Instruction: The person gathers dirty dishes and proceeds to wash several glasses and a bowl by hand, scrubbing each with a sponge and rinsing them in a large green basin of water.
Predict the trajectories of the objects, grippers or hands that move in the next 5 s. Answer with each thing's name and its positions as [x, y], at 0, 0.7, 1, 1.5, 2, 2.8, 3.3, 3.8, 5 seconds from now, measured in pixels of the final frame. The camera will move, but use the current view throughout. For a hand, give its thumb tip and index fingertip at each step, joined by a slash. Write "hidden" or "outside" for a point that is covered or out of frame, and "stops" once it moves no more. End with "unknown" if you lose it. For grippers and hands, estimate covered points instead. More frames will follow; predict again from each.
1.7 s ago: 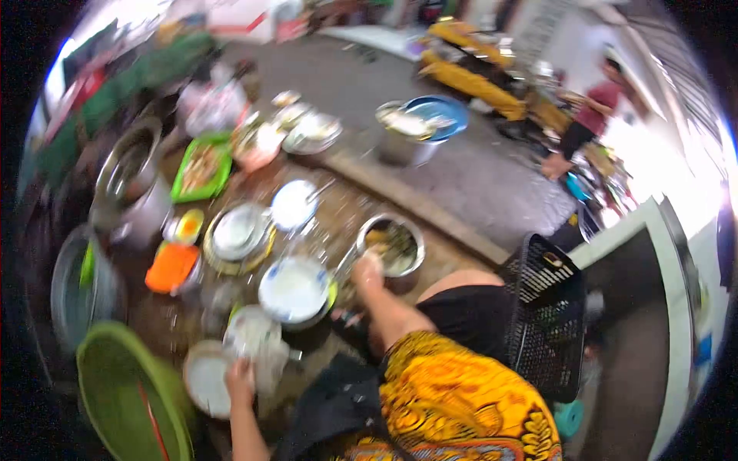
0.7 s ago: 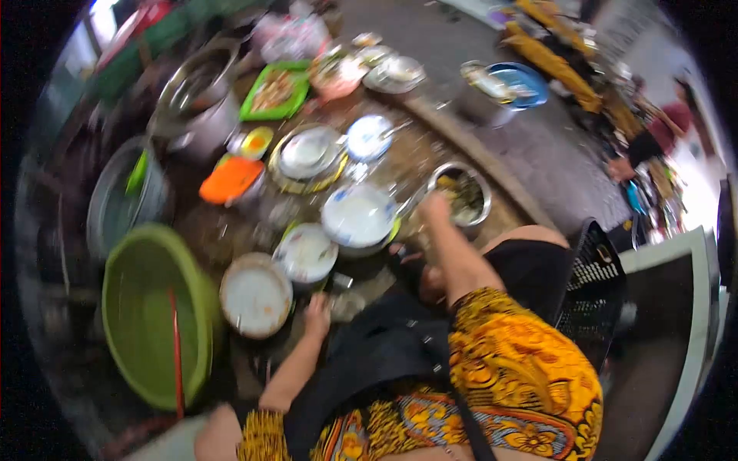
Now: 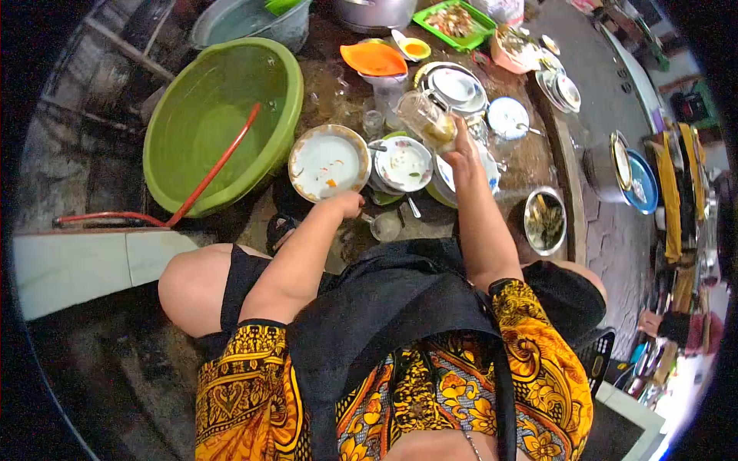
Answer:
yellow-green sponge: [439, 130] [348, 122] [340, 119] [364, 148] [379, 100] [432, 95] [437, 93] [346, 189] [369, 108]
clear glass mug: [424, 118] [361, 120] [364, 122] [363, 125] [397, 131] [423, 103] [439, 126] [349, 247] [349, 247]
left hand: [358, 208]/[369, 197] [337, 100]/[350, 104] [322, 103]/[348, 103] [329, 99]/[336, 103] [361, 102]/[378, 96] [401, 108]/[405, 103] [406, 121]/[413, 109] [333, 182]/[338, 177] [343, 163]/[341, 176]
right hand: [453, 111]/[438, 112] [349, 134]/[343, 113] [349, 144]/[336, 121] [372, 145]/[370, 136] [378, 104]/[385, 97] [426, 104]/[439, 88] [434, 83]/[445, 82] [349, 205]/[344, 189] [366, 112]/[370, 112]

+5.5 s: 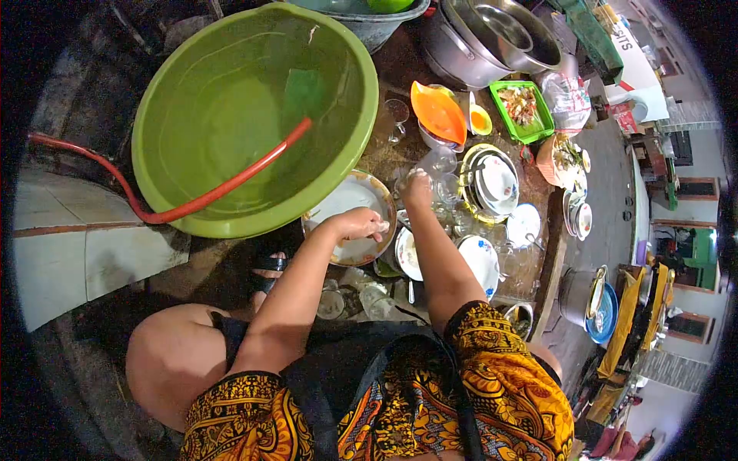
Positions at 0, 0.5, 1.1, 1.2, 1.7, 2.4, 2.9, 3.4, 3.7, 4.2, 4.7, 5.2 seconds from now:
yellow-green sponge: [415, 175] [432, 183] [462, 197] [461, 196] [394, 227] [375, 230] [413, 238] [459, 222] [418, 228] [464, 203] [441, 188] [415, 169]
clear glass mug: [406, 188] [403, 183] [437, 189] [434, 189] [398, 234] [378, 219] [402, 233] [405, 226] [411, 228] [426, 216] [420, 195] [396, 172]
left hand: [388, 227]/[383, 232] [381, 204]/[380, 203] [446, 200]/[434, 171] [439, 194]/[429, 171] [388, 188]/[398, 192] [361, 178]/[368, 183] [382, 208]/[398, 209] [393, 209]/[401, 209] [400, 202]/[411, 198] [402, 199]/[412, 196] [398, 170]/[401, 161] [379, 186]/[378, 171]
right hand: [403, 181]/[416, 177] [407, 179]/[416, 175] [482, 189]/[466, 181] [479, 191]/[465, 183] [389, 241]/[389, 217] [385, 263]/[383, 237] [405, 256]/[417, 233] [442, 228]/[446, 213] [401, 234]/[405, 218] [448, 205]/[462, 194] [434, 197]/[434, 182] [409, 172]/[421, 168]

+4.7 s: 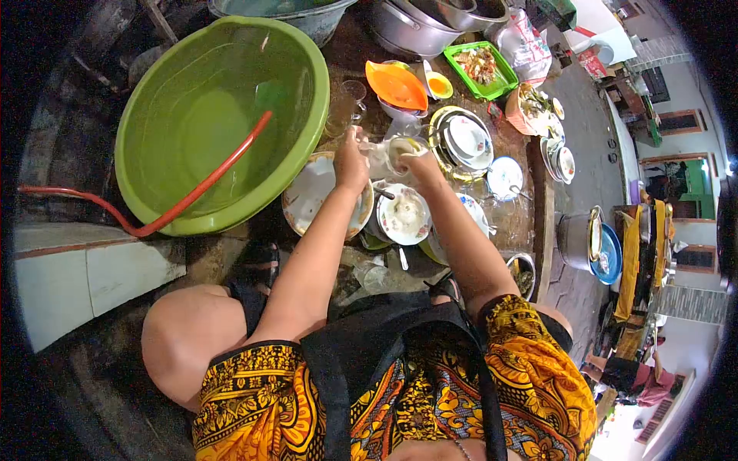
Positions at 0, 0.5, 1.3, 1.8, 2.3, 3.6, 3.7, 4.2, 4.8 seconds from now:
yellow-green sponge: [405, 148] [382, 140] [405, 155] [425, 168] [410, 193] [386, 181] [389, 188] [369, 191] [441, 200]
clear glass mug: [386, 158] [364, 145] stops
tall translucent plastic cup: [413, 157] [413, 157] [402, 159] [411, 166] [393, 181] [387, 192] [388, 193] [373, 182] [403, 201]
left hand: [361, 140]/[363, 131] [348, 161]/[344, 147] [355, 165]/[356, 156] [379, 162]/[372, 157] [414, 175]/[395, 158] [371, 158]/[387, 161] [365, 152]/[382, 155] [340, 144]/[365, 145] [386, 185]/[396, 183]
right hand: [399, 156]/[397, 144] [376, 144]/[387, 138] [402, 161]/[399, 158] [420, 175]/[422, 163] [434, 183]/[412, 181] [376, 184]/[365, 176] [393, 198]/[376, 186] [382, 198]/[380, 183] [439, 180]/[434, 181]

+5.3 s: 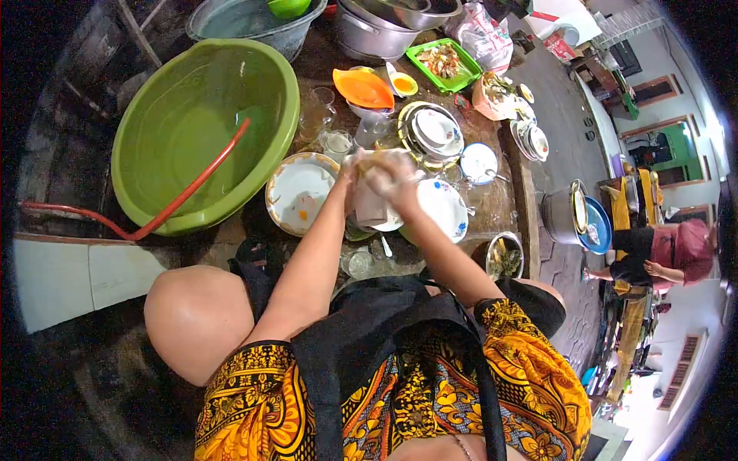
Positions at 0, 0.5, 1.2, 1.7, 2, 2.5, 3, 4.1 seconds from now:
yellow-green sponge: [378, 171] [377, 168] [372, 125] [424, 121] [429, 140] [402, 136] [367, 133] [333, 148]
tall translucent plastic cup: [371, 196] [351, 162] [340, 131] [362, 138] [366, 148] stops
tall translucent plastic cup: [371, 129] [371, 129] [368, 129] [398, 108] [408, 117] [380, 131] [353, 143] [337, 159]
left hand: [361, 151]/[375, 158] [327, 139]/[338, 138] [338, 126]/[323, 135] [368, 154]/[361, 150] [368, 163]/[363, 155] [369, 113]/[361, 114] [331, 112]/[344, 121] [311, 126]/[328, 133]
right hand: [375, 176]/[377, 159] [373, 178]/[381, 162] [369, 134]/[366, 126] [423, 112]/[425, 114] [440, 127]/[428, 126] [401, 146]/[403, 134] [364, 143]/[359, 121] [340, 157]/[335, 149]

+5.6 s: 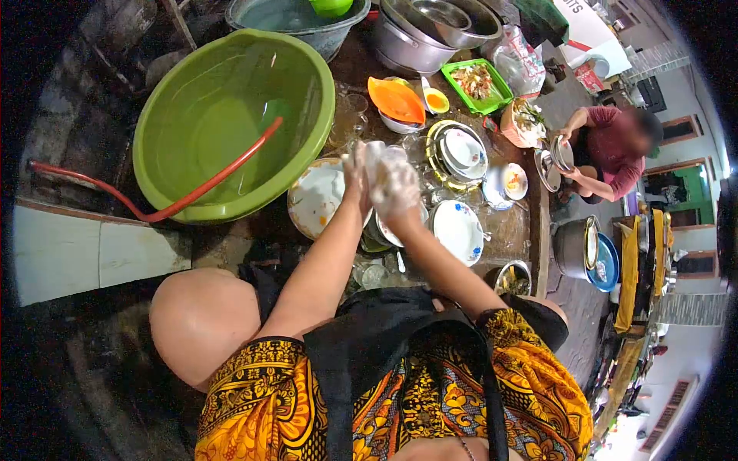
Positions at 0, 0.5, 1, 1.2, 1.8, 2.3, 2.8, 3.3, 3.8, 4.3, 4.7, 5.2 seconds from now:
yellow-green sponge: [390, 179] [439, 161] [441, 139] [446, 136] [452, 150] [399, 196] [374, 214] [368, 194] [357, 205] [402, 198] [448, 153] [425, 148]
tall translucent plastic cup: [375, 171] [374, 159] [356, 204] [344, 216] [284, 223] [266, 222] [272, 222] stops
metal spoon: hidden hidden hidden hidden hidden [374, 189] [340, 202] [364, 221] [355, 224] [269, 235] hidden hidden
left hand: [362, 146]/[379, 149] [375, 130]/[358, 125] [373, 190]/[364, 166] [366, 207]/[353, 170] [294, 244]/[279, 209] [301, 210]/[282, 207] [342, 211]/[352, 209] [376, 227]/[378, 233] [369, 231]/[374, 237] [275, 235]/[277, 237] [296, 220]/[289, 232] [361, 202]/[354, 201]
right hand: [381, 182]/[387, 159] [431, 154]/[430, 157] [434, 136]/[434, 136] [443, 129]/[443, 132] [441, 153]/[439, 146] [395, 201]/[396, 195] [374, 232]/[368, 213] [378, 199]/[384, 186] [369, 199]/[361, 195] [409, 187]/[405, 186] [442, 152]/[445, 148] [419, 156]/[419, 147]

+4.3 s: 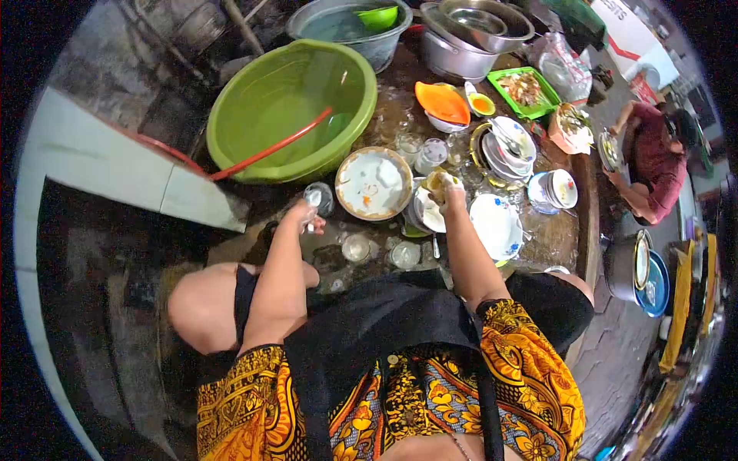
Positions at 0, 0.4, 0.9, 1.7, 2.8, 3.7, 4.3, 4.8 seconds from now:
yellow-green sponge: [437, 184] [487, 149] [467, 145] [486, 129] [404, 159] [419, 170] [458, 160] [429, 158]
clear drinking glass: [458, 148] [458, 148] [457, 147] [472, 127] [402, 160] [409, 170] [410, 181] [417, 169]
left hand: [317, 207]/[319, 210] [334, 192]/[327, 202] [393, 181]/[390, 182] [415, 176]/[412, 170] [392, 132]/[403, 142] [398, 151]/[411, 158] [402, 169]/[410, 170] [413, 157]/[424, 159]
right hand: [443, 173]/[440, 173] [480, 146]/[484, 143] [461, 152]/[461, 145] [482, 128]/[486, 127] [396, 165]/[389, 157] [422, 179]/[428, 173] [454, 150]/[453, 154] [417, 161]/[427, 153]

